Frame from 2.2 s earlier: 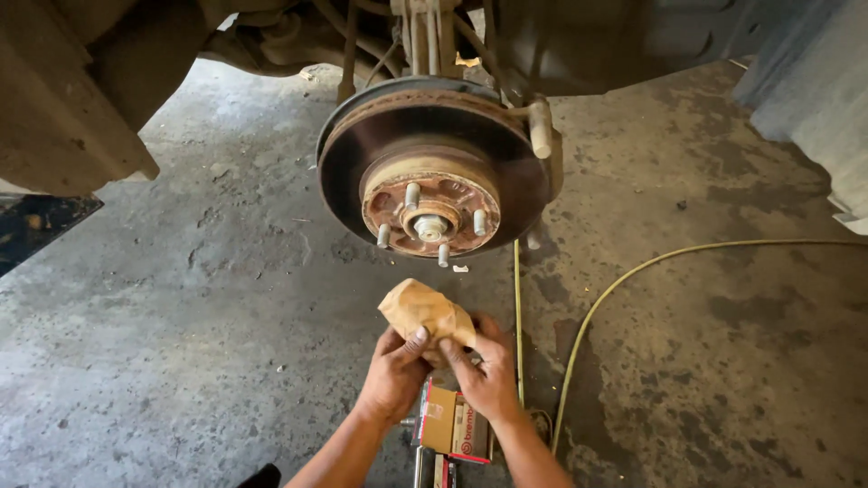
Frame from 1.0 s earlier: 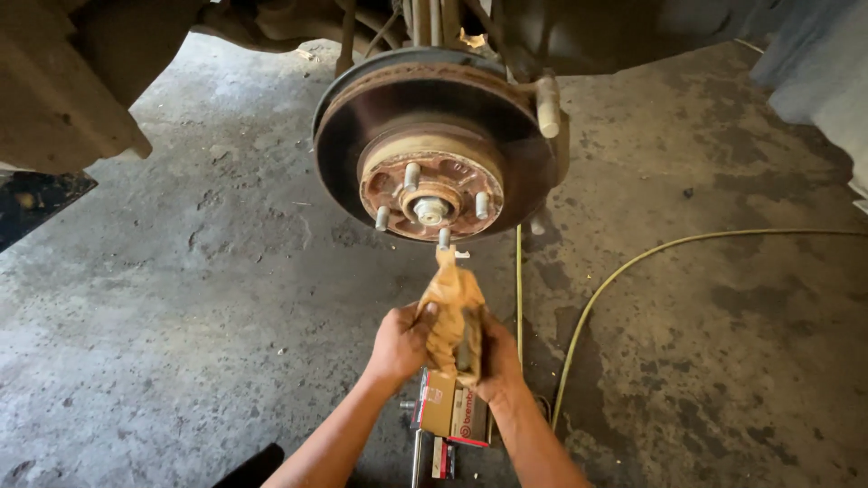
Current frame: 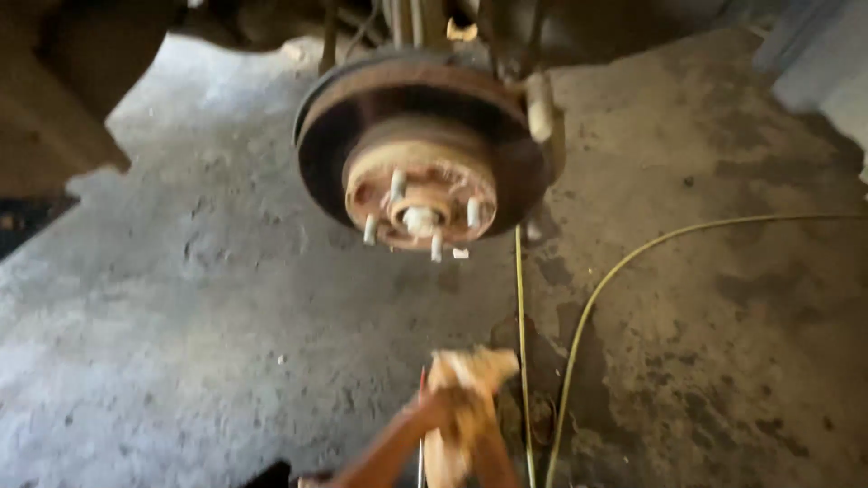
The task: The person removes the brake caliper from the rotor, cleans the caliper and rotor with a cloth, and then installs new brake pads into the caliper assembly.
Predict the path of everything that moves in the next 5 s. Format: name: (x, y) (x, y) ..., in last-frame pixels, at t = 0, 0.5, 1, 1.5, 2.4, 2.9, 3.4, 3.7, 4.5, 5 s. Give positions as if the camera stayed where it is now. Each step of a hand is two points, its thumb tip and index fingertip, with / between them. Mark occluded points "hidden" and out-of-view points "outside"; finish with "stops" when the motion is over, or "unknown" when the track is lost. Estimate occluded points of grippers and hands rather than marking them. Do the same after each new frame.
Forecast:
tan cleaning cloth: (464, 386) (351, 323) (383, 350) (497, 312) (565, 115) (711, 86) (600, 94) (536, 83) (570, 69) (627, 99)
grey brake pad: (475, 354) (477, 349) (430, 382) stops
brake caliper: (553, 149) (553, 149) (553, 149) (553, 149) (553, 149) (553, 149) (553, 149) (552, 157) (550, 171) (553, 167)
left hand: (471, 408)/(478, 400) (328, 316)/(323, 322) (377, 339)/(360, 353) (472, 396)/(488, 349) (411, 372)/(422, 357) (409, 363)/(421, 349) (508, 233)/(513, 221) (542, 211)/(540, 187) (591, 177)/(559, 164) (583, 222)/(581, 230)
right hand: (482, 357)/(482, 345) (467, 365)/(478, 350) (476, 337)/(478, 332) (526, 303)/(519, 312) (521, 176)/(544, 161) (669, 129)/(667, 145) (591, 154)/(581, 143) (531, 158)/(548, 149) (573, 134)/(577, 122) (618, 147)/(622, 111)

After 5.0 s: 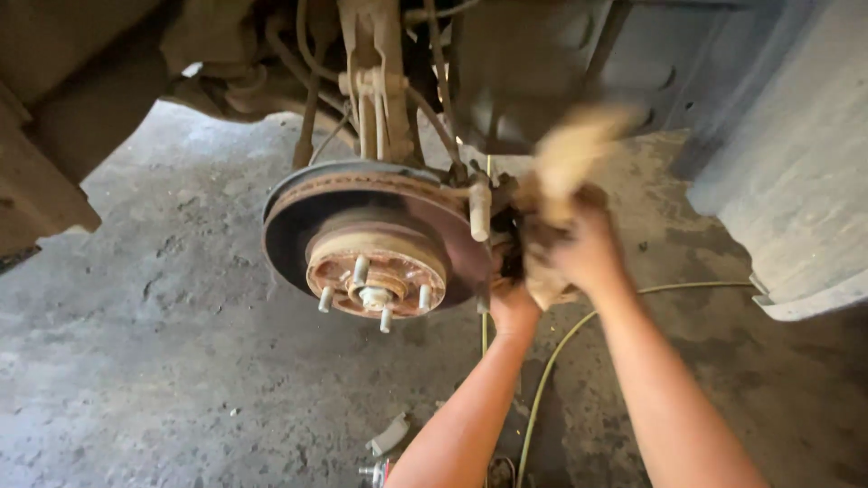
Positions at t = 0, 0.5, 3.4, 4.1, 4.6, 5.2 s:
tan cleaning cloth: (559, 190) (519, 192) (554, 444) stops
right hand: (550, 230)/(554, 200) (521, 225)/(510, 209) (468, 409)/(472, 392) (403, 414)/(390, 371) (400, 395)/(401, 381) (402, 398)/(404, 395)

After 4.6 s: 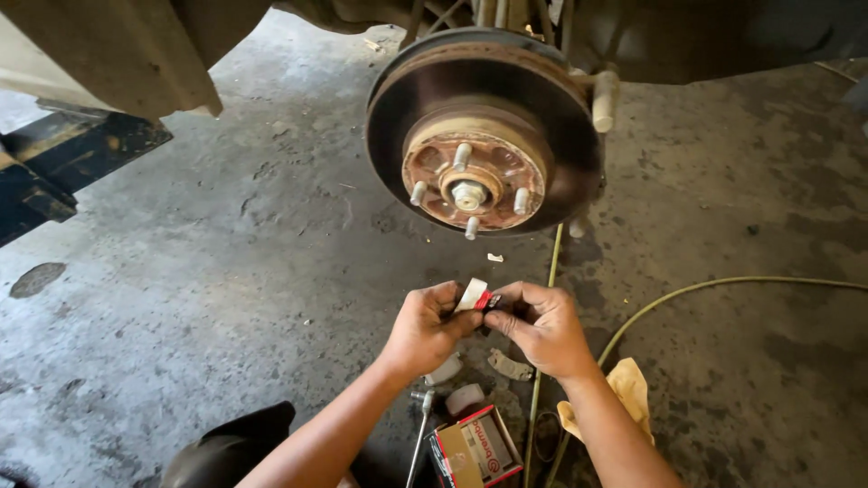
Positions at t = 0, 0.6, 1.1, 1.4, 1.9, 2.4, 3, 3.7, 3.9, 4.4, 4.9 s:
red, white and black grease packet: (479, 298) (480, 301) (481, 298) (474, 297) (474, 293) (455, 298) (520, 256) hidden hidden hidden hidden
brake caliper: hidden hidden hidden hidden hidden hidden (602, 172) (615, 165) stops
left hand: (484, 318)/(478, 316) (488, 312)/(474, 316) (489, 308)/(480, 311) (479, 299)/(462, 307) (478, 302)/(463, 307) (456, 315)/(449, 316) (533, 274)/(528, 259) (598, 216)/(586, 195) (597, 225)/(585, 203) stops
right hand: (485, 316)/(488, 303) (490, 317)/(494, 315) (486, 312)/(492, 307) (492, 329)/(491, 287) (506, 343)/(490, 295) (516, 352)/(491, 323) (637, 209)/(624, 150) (665, 176)/(634, 131) (681, 180)/(640, 145) (683, 170)/(639, 159) (677, 178)/(633, 170)

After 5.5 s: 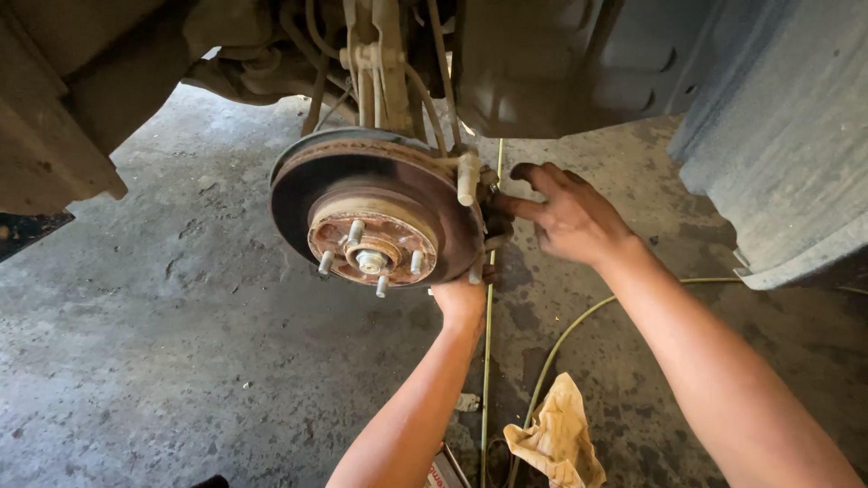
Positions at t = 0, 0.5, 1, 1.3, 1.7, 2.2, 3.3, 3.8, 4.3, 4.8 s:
right hand: (538, 210)/(509, 209) (542, 242)/(509, 197) (531, 252)/(515, 202) (539, 257)/(519, 211) (514, 254)/(506, 199) (511, 242)/(502, 185) (538, 251)/(503, 187) (562, 252)/(522, 227) (535, 270)/(516, 201) (499, 284)/(503, 205)

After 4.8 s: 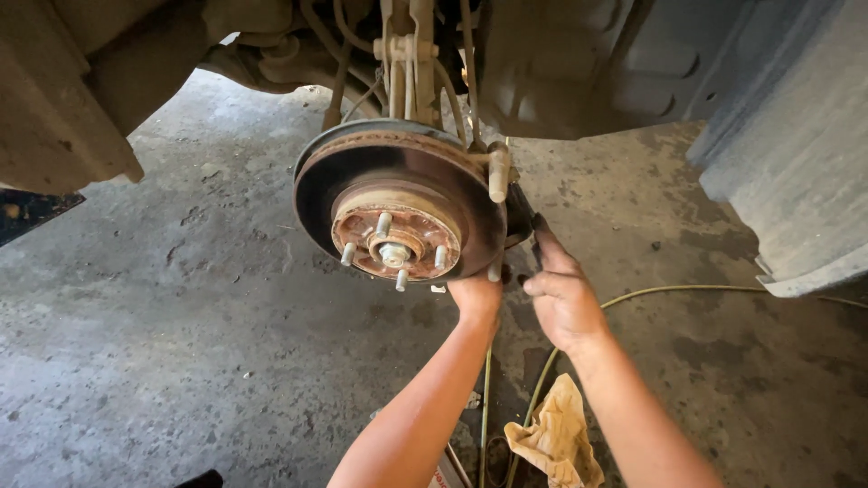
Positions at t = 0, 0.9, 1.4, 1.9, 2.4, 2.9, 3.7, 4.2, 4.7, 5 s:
tan cleaning cloth: (556, 434) (556, 434) (571, 436) (568, 420) (541, 330) (526, 309) (544, 281) (526, 380) (530, 360) (530, 360)
brake caliper: (518, 214) (507, 224) (510, 218) (510, 218) (510, 218) (510, 218) (510, 218) (510, 218) (507, 240) (509, 216)
left hand: (523, 254)/(514, 241) (492, 262)/(486, 251) (402, 396)/(397, 405) (454, 395)/(452, 393) (507, 325)/(490, 329) (476, 296)/(486, 297) (390, 399)/(394, 402) (344, 458)/(356, 430) (355, 453)/(370, 422) (363, 450)/(380, 418)
right hand: (516, 284)/(520, 205) (548, 264)/(554, 239) (507, 430)/(522, 415) (548, 418)/(560, 425) (520, 340)/(501, 330) (504, 347)/(499, 322) (550, 270)/(550, 259) (551, 352)/(563, 373) (517, 277)/(504, 276) (488, 256)/(490, 259)

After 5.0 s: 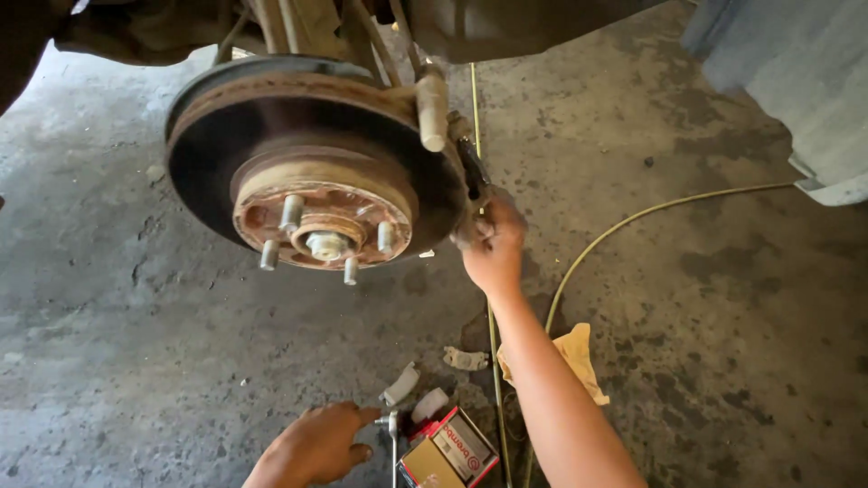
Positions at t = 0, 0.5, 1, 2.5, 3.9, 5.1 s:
tan cleaning cloth: (567, 361) (567, 361) (567, 361) (567, 361) (567, 361) (513, 333)
brake caliper: (469, 169) (478, 130) (478, 152) (452, 76) (462, 83) (462, 83)
left hand: (366, 453)/(380, 414) (379, 436)/(399, 403) (500, 298)/(518, 277) (419, 63)/(420, 55) (485, 256)/(497, 231) (451, 328)/(449, 322)
right hand: (460, 220)/(463, 223) (472, 155)/(486, 185) (476, 196)/(474, 189) (457, 98)/(438, 93) (481, 252)/(483, 243) (530, 304)/(533, 305)

